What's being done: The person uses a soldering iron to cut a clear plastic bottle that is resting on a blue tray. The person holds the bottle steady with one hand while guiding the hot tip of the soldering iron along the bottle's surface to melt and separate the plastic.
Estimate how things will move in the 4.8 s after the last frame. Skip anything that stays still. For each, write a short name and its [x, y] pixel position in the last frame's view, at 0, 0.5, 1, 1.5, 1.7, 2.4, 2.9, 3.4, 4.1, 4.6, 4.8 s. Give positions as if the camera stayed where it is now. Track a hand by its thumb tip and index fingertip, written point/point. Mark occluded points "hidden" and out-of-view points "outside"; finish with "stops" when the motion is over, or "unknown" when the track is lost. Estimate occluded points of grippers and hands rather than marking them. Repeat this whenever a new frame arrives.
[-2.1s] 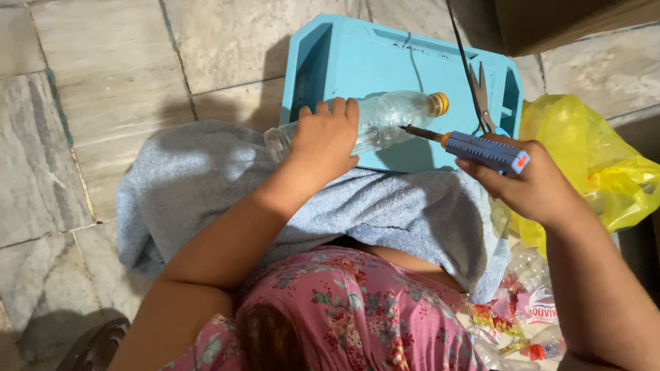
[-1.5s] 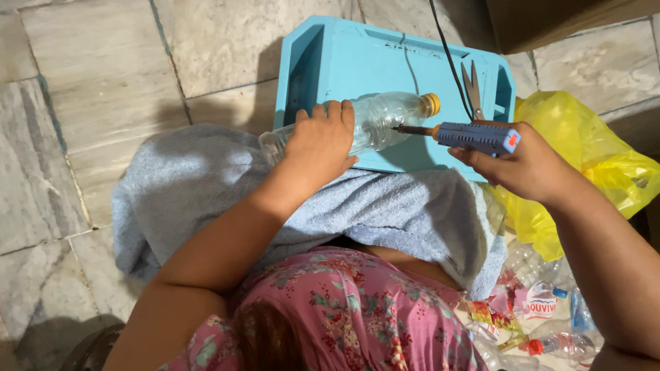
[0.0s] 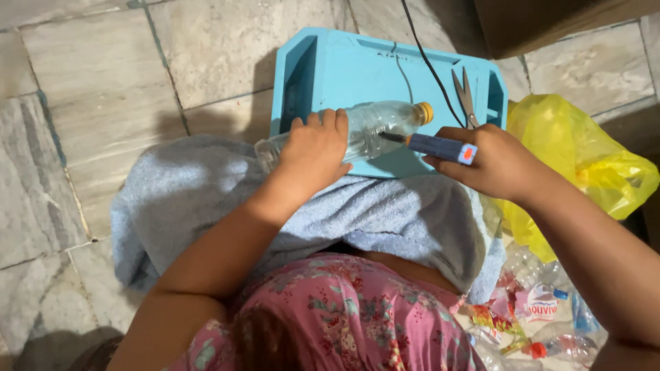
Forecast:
blue soldering iron: [430, 145] [436, 139] [501, 133] [452, 142] [451, 143] [451, 141] [450, 144] [446, 146] [435, 150] [432, 145] [432, 144]
left hand: [346, 167]/[338, 112] [349, 164]/[335, 115] [347, 160]/[325, 113] [356, 154]/[337, 98] [346, 163]/[333, 100] [337, 154]/[330, 114] [339, 158]/[331, 114] stops
right hand: [435, 166]/[429, 152] [439, 163]/[435, 147] [505, 160]/[494, 143] [451, 162]/[445, 149] [452, 164]/[443, 148] [448, 162]/[445, 152] [448, 163]/[440, 147] [445, 166]/[437, 151] [442, 175]/[434, 158] [438, 169]/[432, 154] [436, 167]/[431, 152]

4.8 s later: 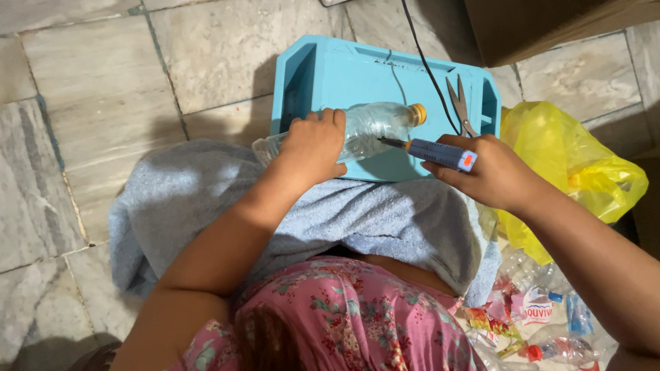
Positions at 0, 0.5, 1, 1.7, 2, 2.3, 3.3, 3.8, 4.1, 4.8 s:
blue soldering iron: [430, 151] [428, 147] [458, 150] [441, 149] [438, 144] [438, 144] [426, 155] [419, 155] [416, 155] [421, 144]
left hand: [340, 169]/[333, 123] [342, 167]/[334, 121] [344, 158]/[329, 120] [349, 138]/[332, 95] [336, 157]/[330, 104] [332, 154]/[329, 98] [330, 160]/[328, 109] [332, 160]/[329, 107] [331, 159]/[329, 107] [335, 154]/[327, 111]
right hand: [434, 174]/[429, 159] [427, 168]/[421, 155] [461, 175]/[453, 156] [440, 169]/[438, 159] [433, 163]/[437, 155] [433, 163]/[434, 154] [434, 180]/[426, 158] [427, 180]/[422, 157] [424, 180]/[419, 154] [428, 170]/[418, 146]

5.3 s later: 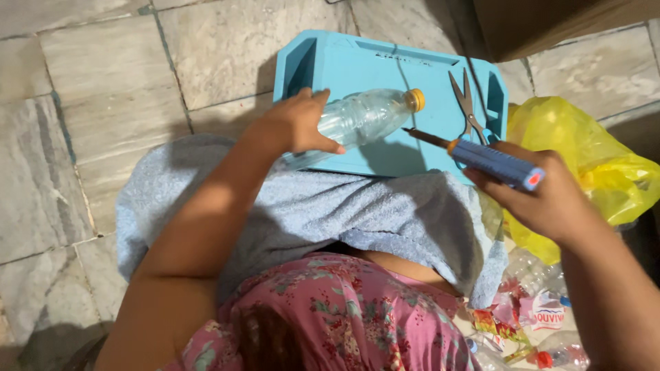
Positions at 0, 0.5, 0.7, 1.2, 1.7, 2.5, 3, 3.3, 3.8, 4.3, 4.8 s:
clear plastic bottle with yellow cap: [341, 124] [338, 117] [337, 118] [337, 119] [339, 114] [342, 111] [343, 112] [342, 114] [343, 117] [338, 107] [339, 109]
blue soldering iron: [477, 157] [433, 145] [434, 145] [430, 148] [426, 149] [422, 131] [420, 130] [424, 137] [468, 144] [434, 134] [435, 136]
left hand: [341, 155]/[327, 89] [340, 159]/[327, 101] [332, 155]/[327, 98] [330, 155]/[326, 106] [331, 153]/[326, 105] [330, 148]/[328, 106] [331, 149]/[329, 103] [326, 149]/[330, 98] [338, 148]/[323, 79] [328, 146]/[327, 88] [319, 142]/[325, 95]
right hand: [475, 180]/[472, 160] [427, 166]/[432, 155] [430, 167]/[433, 153] [431, 172]/[426, 157] [427, 172]/[425, 146] [430, 155]/[421, 136] [425, 154]/[421, 135] [433, 162]/[428, 141] [476, 172]/[465, 153] [431, 156]/[429, 143] [431, 156]/[431, 147]

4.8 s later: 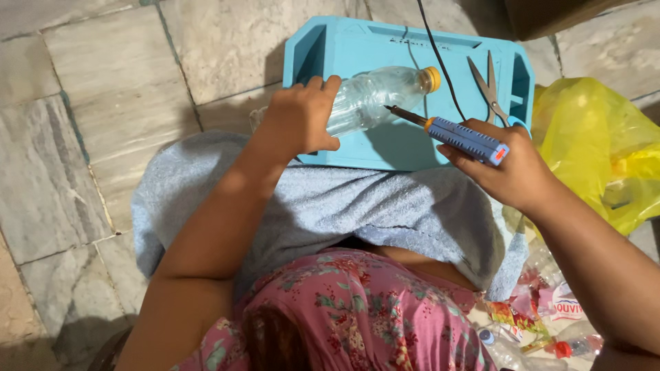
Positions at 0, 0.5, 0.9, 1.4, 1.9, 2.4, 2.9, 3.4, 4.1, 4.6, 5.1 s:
clear plastic bottle with yellow cap: [346, 104] [347, 106] [349, 109] [347, 109] [348, 108] [348, 107] [350, 106] [360, 113] [347, 105] stops
blue soldering iron: [452, 133] [457, 130] [451, 134] [451, 127] [444, 124] [437, 124] [430, 130] [504, 133] [454, 130] [455, 128] [447, 137]
left hand: [327, 140]/[331, 90] [327, 141]/[335, 92] [332, 148]/[340, 88] [332, 149]/[339, 89] [331, 149]/[340, 90] [331, 144]/[343, 87] [333, 145]/[339, 85] [345, 150]/[338, 97] [349, 145]/[344, 75] [339, 139]/[340, 87] [339, 143]/[340, 90]
right hand: [446, 155]/[447, 145] [451, 153]/[446, 134] [458, 162]/[450, 142] [452, 151]/[448, 137] [443, 147]/[443, 133] [444, 149]/[438, 128] [442, 155]/[441, 126] [510, 166]/[496, 131] [455, 155]/[449, 135] [452, 150]/[443, 127] [452, 166]/[444, 142]

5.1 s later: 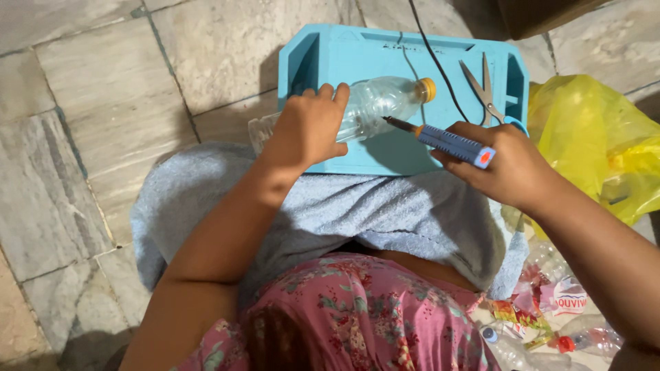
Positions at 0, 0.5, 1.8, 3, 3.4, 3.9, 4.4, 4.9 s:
blue soldering iron: [442, 140] [426, 146] [492, 134] [457, 125] [449, 122] [445, 115] [438, 117] [431, 119]
right hand: [449, 168]/[440, 144] [436, 173]/[432, 142] [493, 164]/[486, 138] [448, 145]/[456, 130] [450, 146]/[444, 123] [446, 140]/[444, 124] [435, 139]/[438, 122] [436, 143]/[439, 118]

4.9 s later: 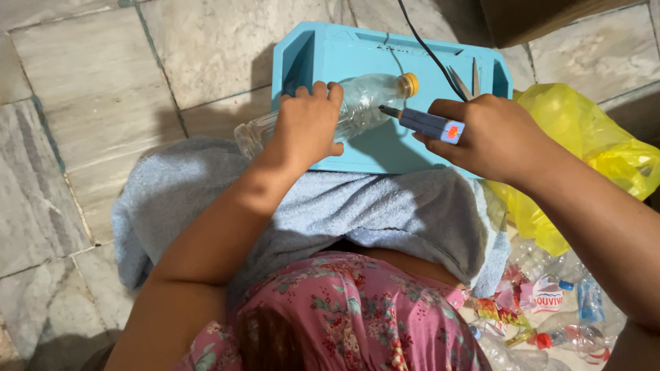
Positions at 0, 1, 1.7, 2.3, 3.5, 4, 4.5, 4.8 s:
blue soldering iron: [423, 122] [425, 119] [420, 113] [441, 114] [450, 125] [453, 128] [441, 135] [434, 138]
right hand: [428, 146]/[431, 121] [428, 140]/[430, 121] [423, 134]/[424, 115] [442, 140]/[444, 121] [444, 147]/[445, 130] [450, 149]/[447, 133] [442, 159]/[442, 143] [436, 164]/[437, 139]

